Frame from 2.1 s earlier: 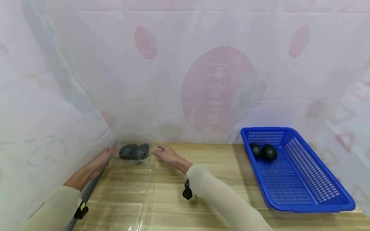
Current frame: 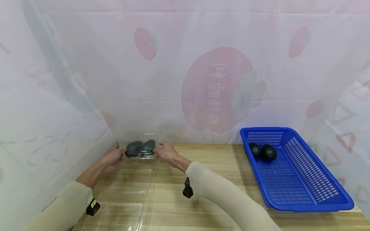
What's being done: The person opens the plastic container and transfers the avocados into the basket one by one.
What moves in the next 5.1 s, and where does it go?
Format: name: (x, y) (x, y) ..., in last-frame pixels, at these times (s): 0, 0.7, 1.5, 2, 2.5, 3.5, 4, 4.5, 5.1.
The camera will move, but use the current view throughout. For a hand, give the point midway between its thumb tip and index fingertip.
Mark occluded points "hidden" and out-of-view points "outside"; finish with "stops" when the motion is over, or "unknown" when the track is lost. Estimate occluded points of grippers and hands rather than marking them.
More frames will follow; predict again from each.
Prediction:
clear plastic clamshell container: (141, 148) (151, 151) (164, 156) (176, 162) (187, 167) (198, 175) stops
dark green avocado: (149, 147) (159, 150) (173, 156) (184, 162) (195, 167) (206, 175) (206, 177) (207, 175) (207, 173)
dark green avocado: (135, 149) (145, 152) (157, 156) (168, 162) (179, 166) (190, 174) stops
left hand: (116, 147) (128, 150) (141, 157) (152, 163) (163, 166) (175, 175) (175, 176) (173, 169) (189, 170)
right hand: (152, 146) (164, 148) (179, 153) (191, 160) (202, 165) (212, 174) (213, 175) (215, 178) (215, 193)

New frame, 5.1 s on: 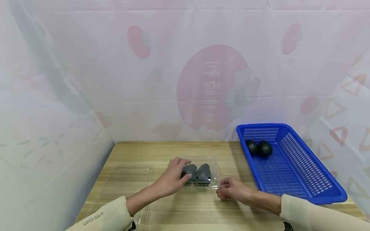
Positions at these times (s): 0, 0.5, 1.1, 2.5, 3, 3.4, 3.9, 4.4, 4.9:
left hand: (187, 168) (202, 178) (211, 184) (211, 185) (212, 182) (213, 183) (206, 176) (178, 165) (168, 176)
right hand: (213, 190) (212, 190) (212, 190) (211, 190) (211, 188) (211, 188) (214, 190) (214, 174) (199, 175)

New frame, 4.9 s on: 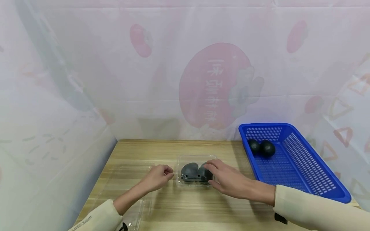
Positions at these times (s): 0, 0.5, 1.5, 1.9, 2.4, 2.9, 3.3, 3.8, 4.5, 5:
left hand: (169, 174) (171, 185) (174, 187) (174, 187) (173, 186) (172, 186) (171, 187) (171, 190) (171, 178) (175, 174)
right hand: (200, 174) (186, 176) (174, 184) (174, 183) (174, 181) (173, 180) (172, 179) (181, 178) (186, 171) (189, 166)

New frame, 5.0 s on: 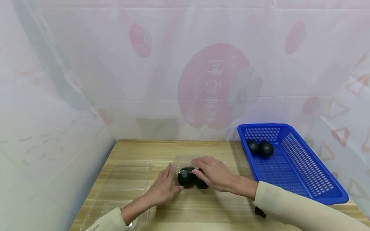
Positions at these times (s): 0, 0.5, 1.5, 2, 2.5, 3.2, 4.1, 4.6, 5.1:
right hand: (188, 166) (187, 160) (189, 144) (191, 134) (197, 130) (204, 139) (204, 154) (206, 152) (206, 143)

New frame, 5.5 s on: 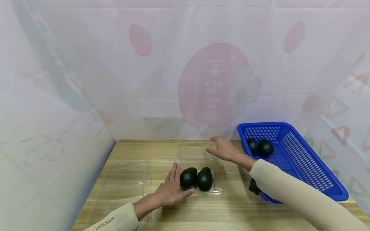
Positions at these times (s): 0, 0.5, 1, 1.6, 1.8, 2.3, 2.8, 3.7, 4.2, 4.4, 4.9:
right hand: (203, 144) (199, 154) (197, 165) (196, 175) (196, 176) (197, 179) (195, 180) (194, 180) (195, 178) (195, 177) (194, 174)

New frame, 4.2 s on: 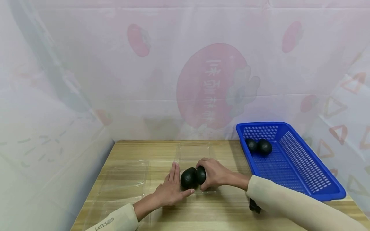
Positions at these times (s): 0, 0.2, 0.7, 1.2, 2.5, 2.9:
dark green avocado: (202, 175) (202, 174) (202, 173) (202, 173) (219, 163) (226, 159)
right hand: (194, 178) (194, 177) (193, 174) (193, 175) (208, 165) (215, 161)

